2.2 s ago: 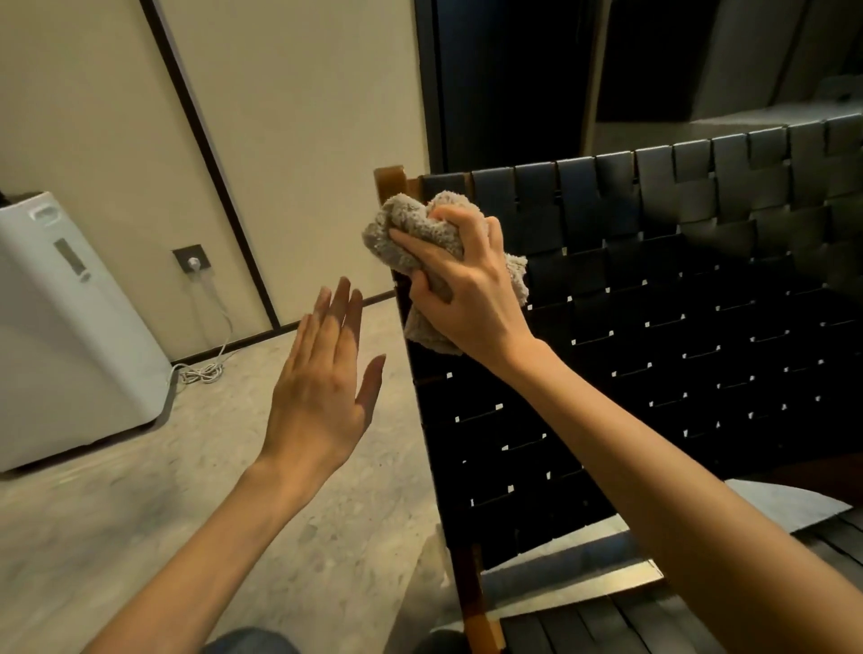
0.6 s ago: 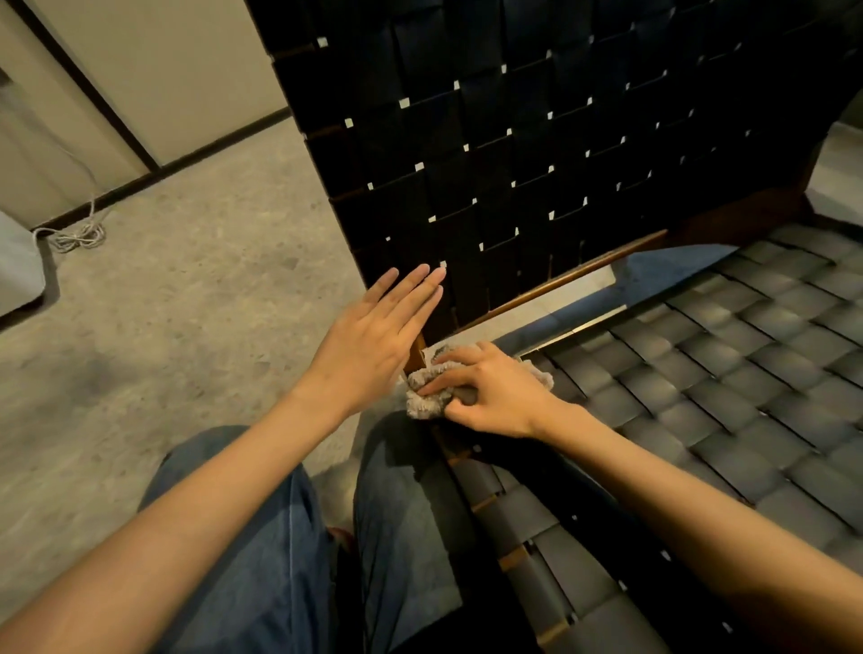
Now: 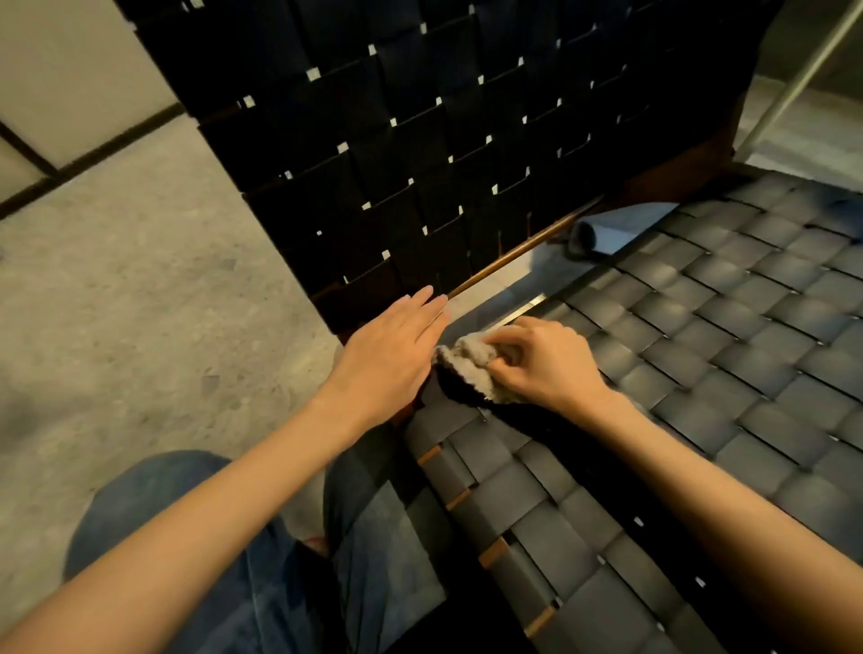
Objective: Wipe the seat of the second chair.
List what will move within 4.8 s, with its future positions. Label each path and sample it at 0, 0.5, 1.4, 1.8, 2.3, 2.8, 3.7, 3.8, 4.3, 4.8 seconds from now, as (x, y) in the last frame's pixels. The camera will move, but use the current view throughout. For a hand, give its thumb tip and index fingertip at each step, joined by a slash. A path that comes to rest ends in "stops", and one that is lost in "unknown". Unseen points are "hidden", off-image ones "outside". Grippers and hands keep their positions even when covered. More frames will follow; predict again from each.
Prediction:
gray fluffy cleaning cloth: (479, 367) (586, 309) (672, 522) hidden hidden hidden outside outside outside outside
left hand: (427, 350)/(442, 303) (551, 337)/(546, 329) (585, 413)/(617, 354) unknown
right hand: (488, 357)/(474, 339) (566, 317)/(570, 289) (683, 512)/(746, 451) unknown

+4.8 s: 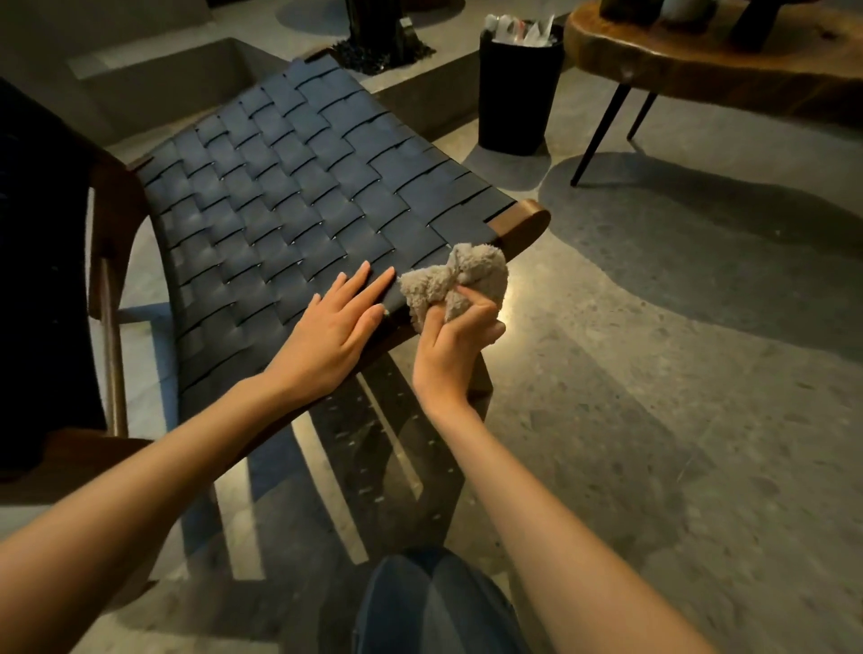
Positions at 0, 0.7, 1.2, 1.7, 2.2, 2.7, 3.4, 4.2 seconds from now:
gray fluffy cleaning cloth: (454, 283) (473, 379) (460, 360) (454, 358) (396, 332) (399, 326) (274, 454) (154, 497)
left hand: (381, 307)/(390, 263) (396, 311)/(404, 267) (395, 309)/(403, 265) (393, 308)/(403, 263) (311, 346)/(326, 303) (247, 401)/(262, 353) (245, 468)/(230, 454) (76, 514)/(51, 515)
right hand: (435, 300)/(452, 286) (458, 377)/(492, 350) (447, 360)/(473, 334) (448, 356)/(475, 336) (382, 351)/(398, 319) (384, 341)/(403, 311) (285, 442)/(275, 432) (196, 438)/(188, 415)

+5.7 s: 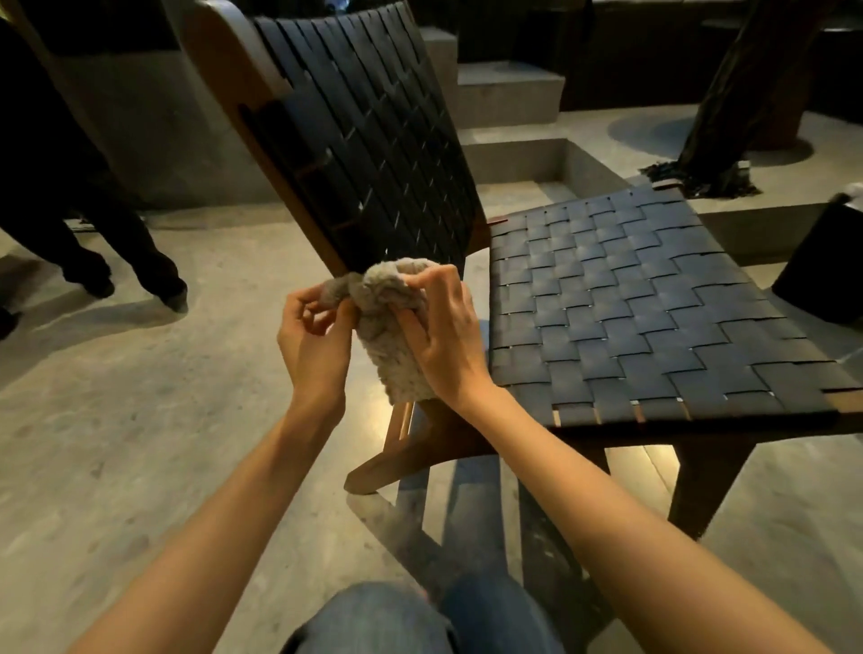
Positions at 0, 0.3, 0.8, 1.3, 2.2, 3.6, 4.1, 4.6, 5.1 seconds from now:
gray fluffy cleaning cloth: (391, 321) (444, 416) (444, 449) (383, 483) (510, 467) (822, 438) outside (781, 371) (775, 351)
left hand: (351, 289)/(330, 283) (415, 393)/(404, 384) (431, 430)/(434, 418) (373, 471)/(381, 446) (490, 457)/(488, 434) (739, 406)/(753, 392) (737, 406)/(751, 389) (716, 402)/(696, 365) (712, 353)/(706, 332)
right hand: (394, 304)/(409, 274) (464, 416)/(468, 400) (451, 463)/(454, 457) (391, 476)/(401, 464) (539, 466)/(537, 453) (810, 401)/outside (836, 375)/(824, 341) (727, 368)/(734, 346) (780, 338)/(769, 357)

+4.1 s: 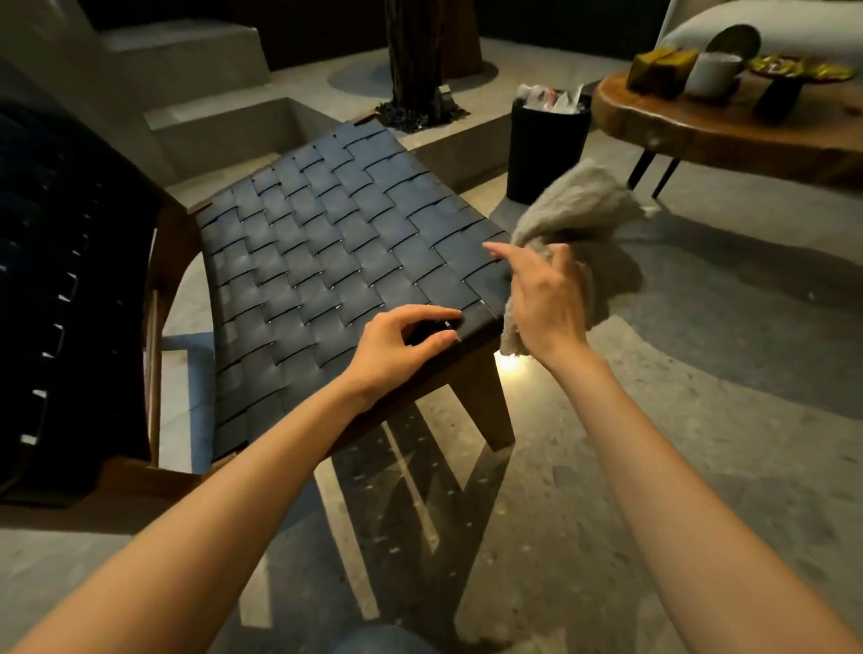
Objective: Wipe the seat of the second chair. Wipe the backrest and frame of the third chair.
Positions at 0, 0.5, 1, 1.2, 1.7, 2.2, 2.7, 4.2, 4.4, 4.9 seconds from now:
gray fluffy cleaning cloth: (577, 236) (486, 278) (463, 262) (439, 120) outside outside outside outside outside outside
left hand: (453, 334)/(460, 310) (434, 338)/(420, 303) (396, 292)/(397, 268) (353, 97)/(359, 150) outside outside outside outside outside outside
right hand: (519, 265)/(499, 235) (443, 295)/(446, 269) (461, 248)/(463, 271) (453, 77)/(444, 112) outside outside outside outside outside outside

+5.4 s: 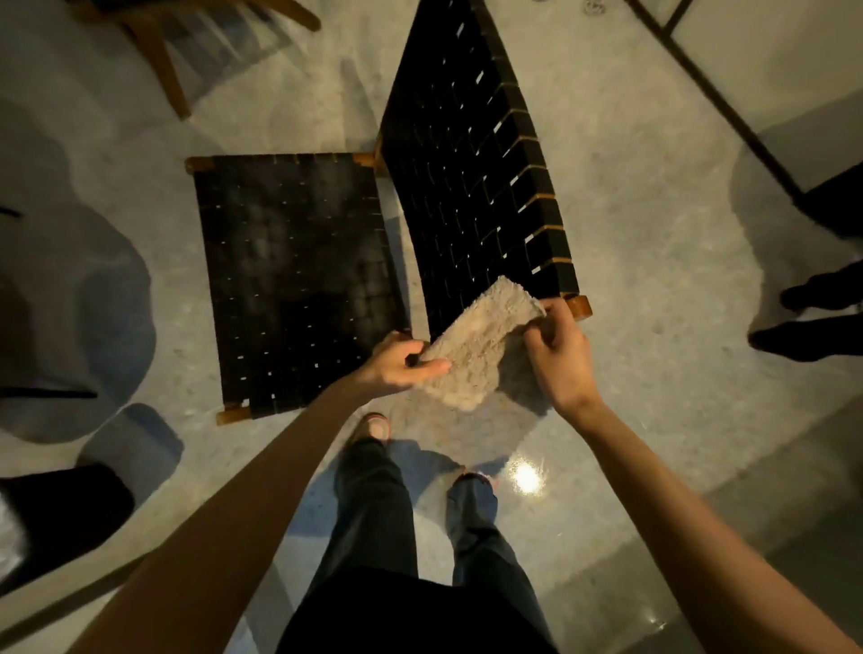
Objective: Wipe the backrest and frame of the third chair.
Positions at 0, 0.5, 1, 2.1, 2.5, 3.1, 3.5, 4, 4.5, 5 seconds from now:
gray fluffy cleaning cloth: (483, 344) (394, 373) (437, 329) (392, 298) (430, 304) (512, 272) (484, 292) (474, 291) (508, 276) (502, 294)
left hand: (445, 363)/(431, 374) (384, 323)/(391, 338) (429, 288)/(429, 293) (339, 268)/(341, 275) (409, 284)/(397, 259) (535, 254)/(526, 222) (496, 275)/(476, 261) (485, 278)/(474, 272) (521, 266)/(512, 242) (513, 285)/(509, 259)
right hand: (532, 326)/(528, 311) (388, 370)/(404, 342) (444, 339)/(452, 314) (424, 297)/(469, 252) (480, 330)/(487, 314) (571, 264)/(570, 239) (567, 268)/(565, 242) (564, 250)/(561, 232) (556, 256)/(563, 229) (563, 297)/(578, 286)

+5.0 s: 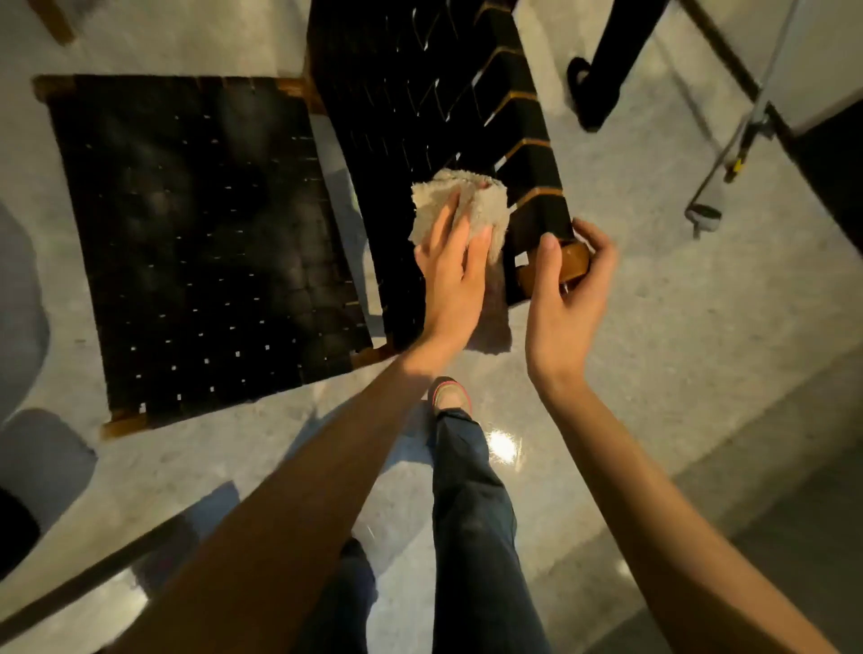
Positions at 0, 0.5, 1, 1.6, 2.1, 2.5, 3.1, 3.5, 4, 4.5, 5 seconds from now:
gray fluffy cleaning cloth: (462, 245) (450, 252) (405, 244) (387, 275) (454, 229) (395, 265) (411, 263) (374, 298) (414, 286) (406, 279) (396, 332)
left hand: (478, 232)/(471, 193) (485, 242)/(464, 199) (419, 242)/(408, 203) (394, 270)/(383, 238) (483, 239)/(487, 188) (409, 271)/(419, 259) (432, 261)/(432, 227) (389, 286)/(388, 269) (438, 283)/(438, 254) (423, 276)/(414, 244) (402, 303)/(403, 284)
right hand: (552, 241)/(572, 224) (537, 272)/(542, 267) (532, 277)/(517, 273) (503, 303)/(503, 279) (509, 302)/(505, 283) (478, 315)/(471, 306) (478, 314)/(467, 314) (475, 315)/(465, 312) (478, 315)/(467, 312) (477, 309)/(466, 310) (439, 353)/(450, 342)

